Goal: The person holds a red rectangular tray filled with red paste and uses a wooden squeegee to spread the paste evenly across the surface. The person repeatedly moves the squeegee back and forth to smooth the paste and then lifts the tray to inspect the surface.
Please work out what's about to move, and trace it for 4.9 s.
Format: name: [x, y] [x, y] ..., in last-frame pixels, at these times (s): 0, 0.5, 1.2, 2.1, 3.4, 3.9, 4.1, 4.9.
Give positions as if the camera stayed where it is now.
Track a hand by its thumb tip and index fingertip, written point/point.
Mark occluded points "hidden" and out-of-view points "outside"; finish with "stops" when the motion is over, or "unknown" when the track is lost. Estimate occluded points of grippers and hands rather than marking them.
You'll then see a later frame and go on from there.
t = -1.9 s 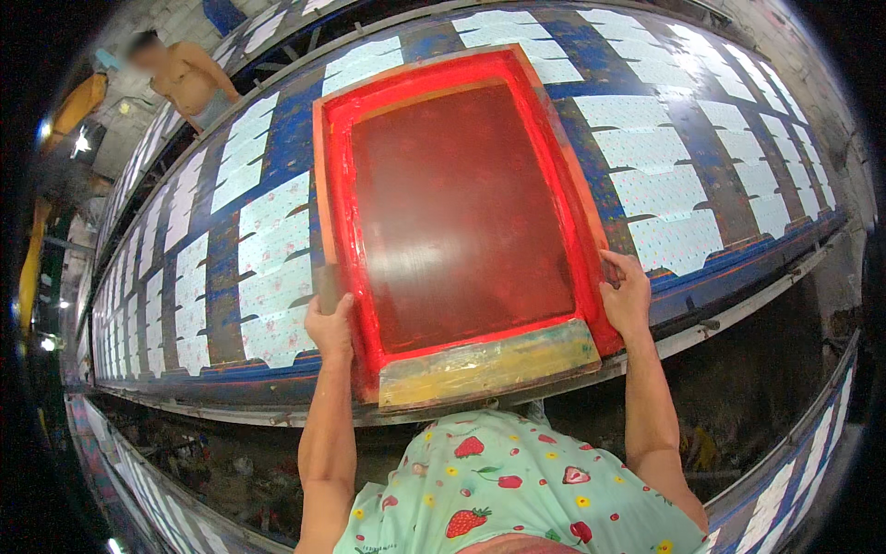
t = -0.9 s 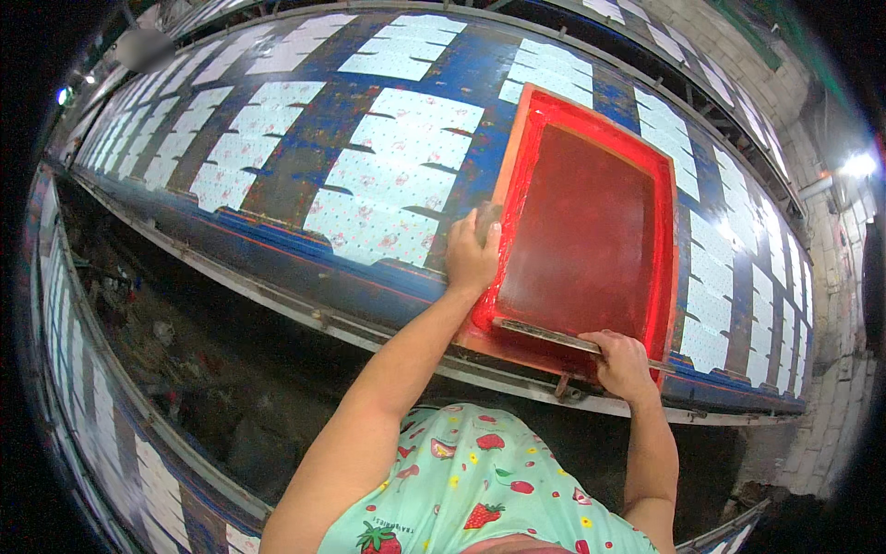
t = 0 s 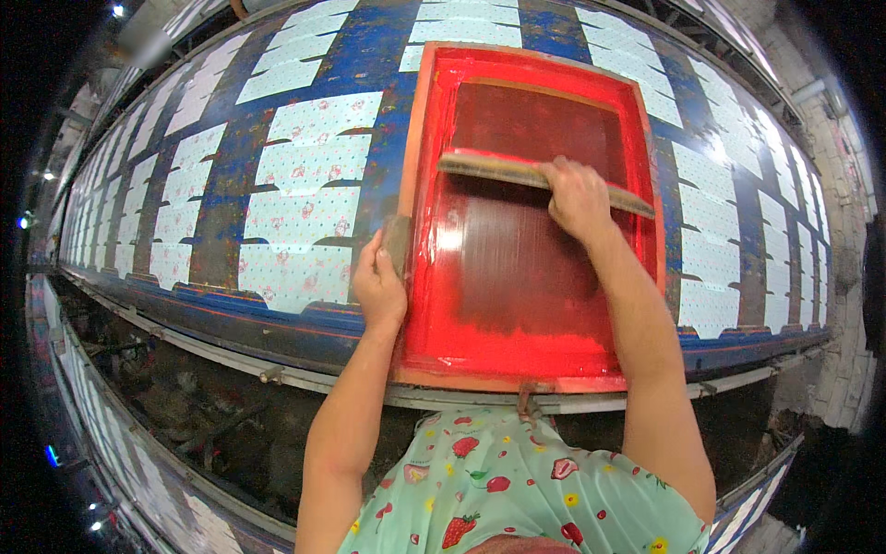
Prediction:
red screen printing frame: [529, 222] [527, 209] [527, 229] [538, 221] [573, 225] [679, 240] [701, 249] [688, 246]
wooden squeegee: [547, 179] [545, 75] [549, 195] [533, 375] [541, 367] [661, 365] [684, 367] [668, 361]
left hand: [380, 250]/[377, 232] [375, 262]/[371, 245] [377, 246]/[376, 227] [402, 239]/[378, 221] [389, 240]/[375, 227] [563, 259]/[541, 242] [611, 273]/[595, 260] [625, 275]/[605, 263]
right hand: [558, 186]/[545, 173] [556, 78]/[538, 66] [561, 201]/[546, 189] [518, 412]/[527, 377] [673, 324]/[676, 308] [729, 328]/[733, 313] [741, 331]/[746, 316] [735, 360]/[742, 341]

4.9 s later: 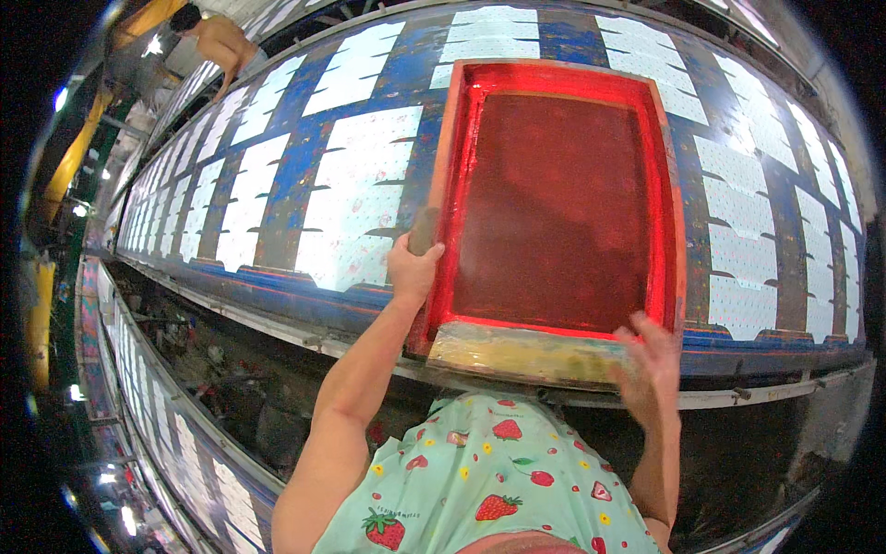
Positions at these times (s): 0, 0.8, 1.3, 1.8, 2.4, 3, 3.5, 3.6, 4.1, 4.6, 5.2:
red screen printing frame: [554, 215] [523, 220] [527, 207] [542, 202] [548, 206] [553, 215] [562, 217] [565, 219] [572, 219] [570, 216] [589, 213]
wooden squeegee: [530, 355] [549, 345] [553, 265] [565, 110] [564, 93] [563, 251] [544, 348] [543, 349] [538, 342] [537, 350] [554, 345]
left hand: [441, 246]/[424, 236] [441, 223]/[434, 214] [436, 233]/[431, 220] [417, 247]/[415, 233] [415, 249]/[412, 234] [422, 227]/[411, 214] [450, 224]/[414, 205] [448, 225]/[416, 206] [422, 231]/[410, 226] [423, 237]/[412, 227] [427, 228]/[419, 219]
right hand: [624, 365]/[625, 335] [585, 361]/[559, 336] [573, 278]/[549, 252] [572, 112]/[555, 102] [571, 94]/[559, 84] [576, 256]/[559, 242] [529, 365]/[540, 337] [522, 375]/[537, 339] [663, 338]/[663, 325] [656, 326]/[674, 295] [692, 312]/[692, 291]

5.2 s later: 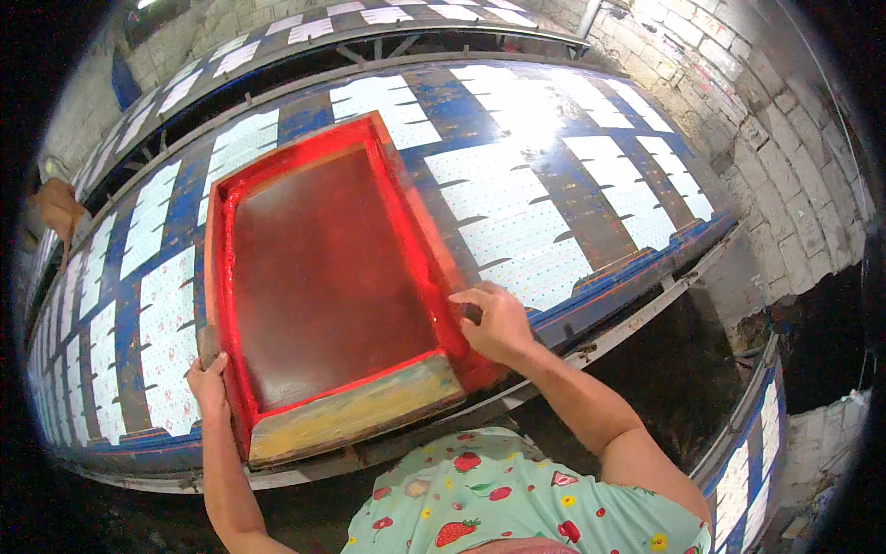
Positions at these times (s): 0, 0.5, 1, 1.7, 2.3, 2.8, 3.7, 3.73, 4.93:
red screen printing frame: [330, 284] [454, 238] [513, 225] [516, 234] [509, 232] [510, 237] [497, 239] [497, 237] [515, 235]
wooden squeegee: [356, 411] [486, 355] [546, 334] [553, 334] [563, 310] [567, 315] [460, 134] [459, 132] [563, 312]
left hand: [223, 354]/[217, 348] [333, 310]/[316, 306] [413, 294]/[392, 288] [412, 295]/[390, 298] [413, 277]/[392, 273] [416, 281]/[397, 273] [401, 313]/[391, 304] [402, 313]/[392, 304] [426, 272]/[388, 269]
right hand: [467, 316]/[456, 298] [578, 270]/[568, 255] [614, 263]/[609, 250] [619, 262]/[617, 242] [574, 307]/[554, 301] [582, 312]/[562, 305] [467, 133]/[450, 128] [467, 132]/[451, 128] [572, 318]/[556, 307]

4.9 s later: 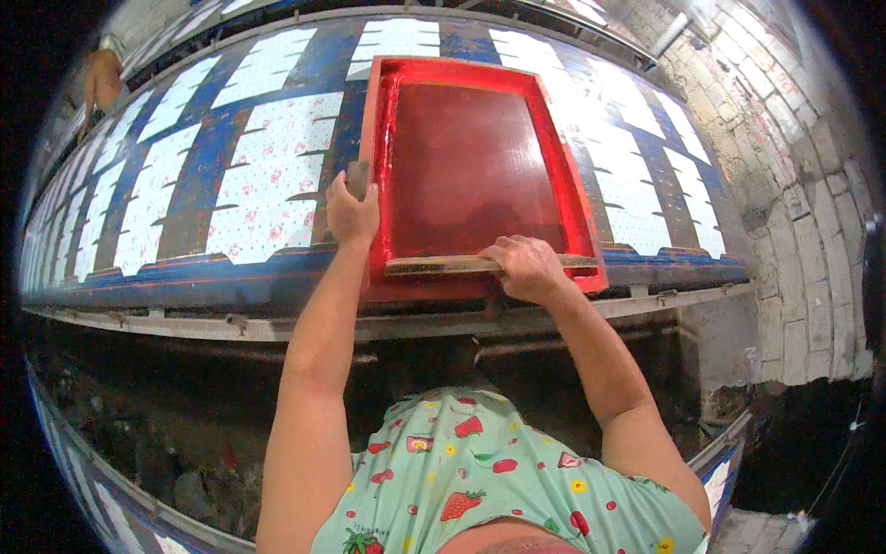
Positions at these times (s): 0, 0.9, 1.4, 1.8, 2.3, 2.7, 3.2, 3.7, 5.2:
red screen printing frame: [473, 176] [461, 179] [475, 177] [498, 166] [593, 169] [629, 188] [627, 188] [627, 199] [622, 189]
wooden squeegee: [491, 265] [442, 287] [475, 291] [490, 276] [595, 268] [635, 280] [635, 282] [634, 280] [633, 199]
left hand: [371, 184]/[339, 173] [348, 197]/[329, 193] [348, 207]/[330, 206] [352, 192]/[337, 186] [480, 182]/[464, 173] [543, 204]/[528, 194] [555, 206]/[539, 197] [554, 207]/[537, 202] [560, 199]/[543, 183]
right hand: [499, 275]/[486, 256] [599, 257]/[603, 240] [577, 252]/[580, 224] [599, 234]/[599, 208] [664, 237]/[661, 219] [684, 251]/[684, 234] [685, 252]/[685, 234] [684, 252]/[686, 234] [641, 204]/[631, 195]

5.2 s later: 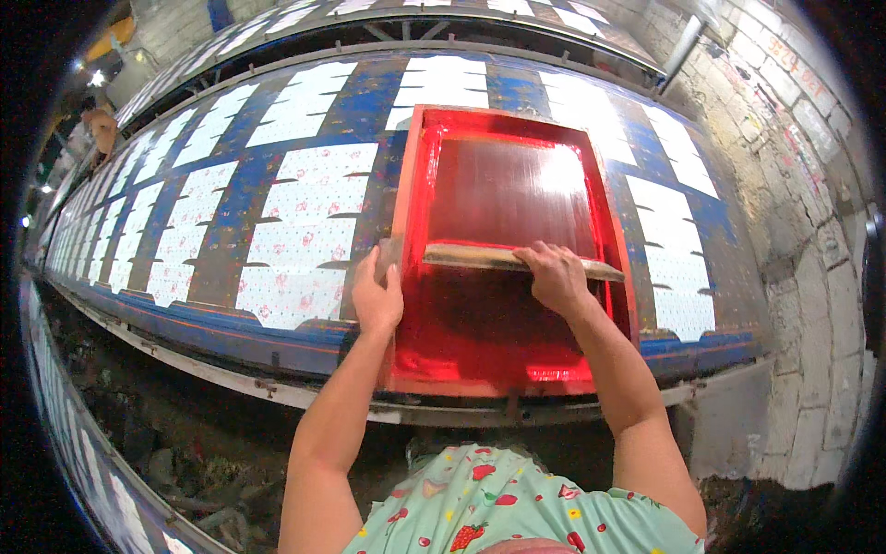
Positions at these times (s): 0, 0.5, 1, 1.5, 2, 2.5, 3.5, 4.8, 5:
red screen printing frame: [507, 247] [496, 251] [498, 256] [505, 254] [516, 259] [524, 250] [673, 261] stops
wooden squeegee: [523, 260] [512, 144] [516, 141] [521, 274] [519, 373] [506, 364] [669, 360] [692, 346] [702, 338]
left hand: [391, 267]/[374, 247] [378, 281]/[364, 260] [372, 279]/[358, 270] [376, 261]/[367, 267] [401, 274]/[374, 263] [384, 260]/[366, 244] [597, 287]/[576, 273] [614, 280]/[589, 271] [617, 274]/[592, 263]
right hand: [538, 267]/[521, 255] [523, 146]/[508, 138] [527, 141]/[515, 134] [537, 276]/[525, 268] [520, 393]/[519, 369] [620, 336]/[628, 307] [723, 330]/[727, 311] [702, 350]/[692, 340] [708, 345]/[698, 334]

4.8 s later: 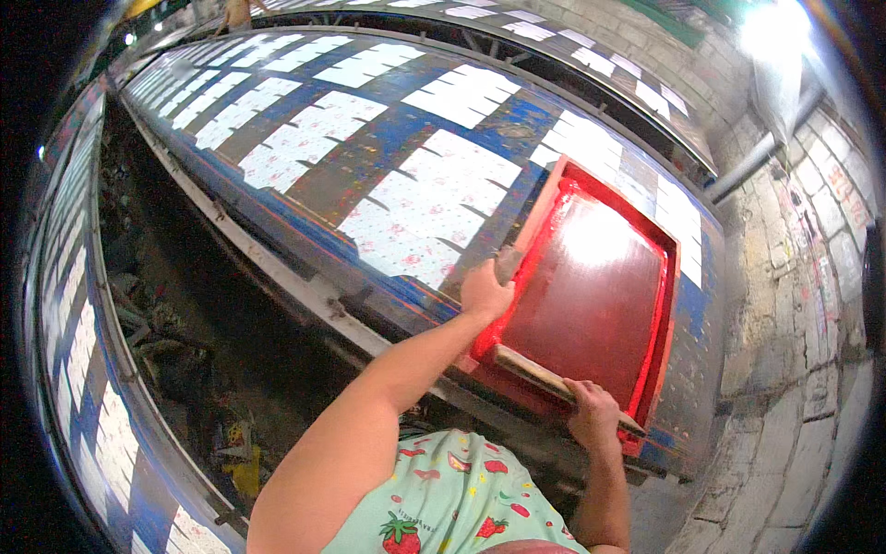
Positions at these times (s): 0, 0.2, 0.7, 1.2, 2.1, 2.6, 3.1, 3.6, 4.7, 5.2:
red screen printing frame: [584, 302] [580, 294] [589, 297] [581, 301] [581, 307] [591, 307] [598, 308] [583, 305] [610, 349] [552, 471]
wooden squeegee: [569, 391] [585, 387] [574, 364] [619, 238] [602, 294] [560, 396] [544, 396] [532, 401] [603, 448] [591, 508]
left hand: [512, 281]/[494, 264] [516, 274]/[497, 255] [496, 272]/[493, 255] [477, 275]/[476, 260] [480, 263]/[473, 265] [507, 277]/[483, 264] [494, 274]/[478, 261] [488, 278]/[472, 264] [523, 394]/[482, 387] outside
right hand: [581, 403]/[570, 383] [590, 401]/[581, 380] [587, 378]/[578, 356] [623, 246]/[615, 233] [606, 299]/[604, 291] [548, 412]/[557, 391] [630, 414]/[641, 399] [631, 425]/[627, 418] [699, 377]/[688, 361] [690, 378]/[671, 359]

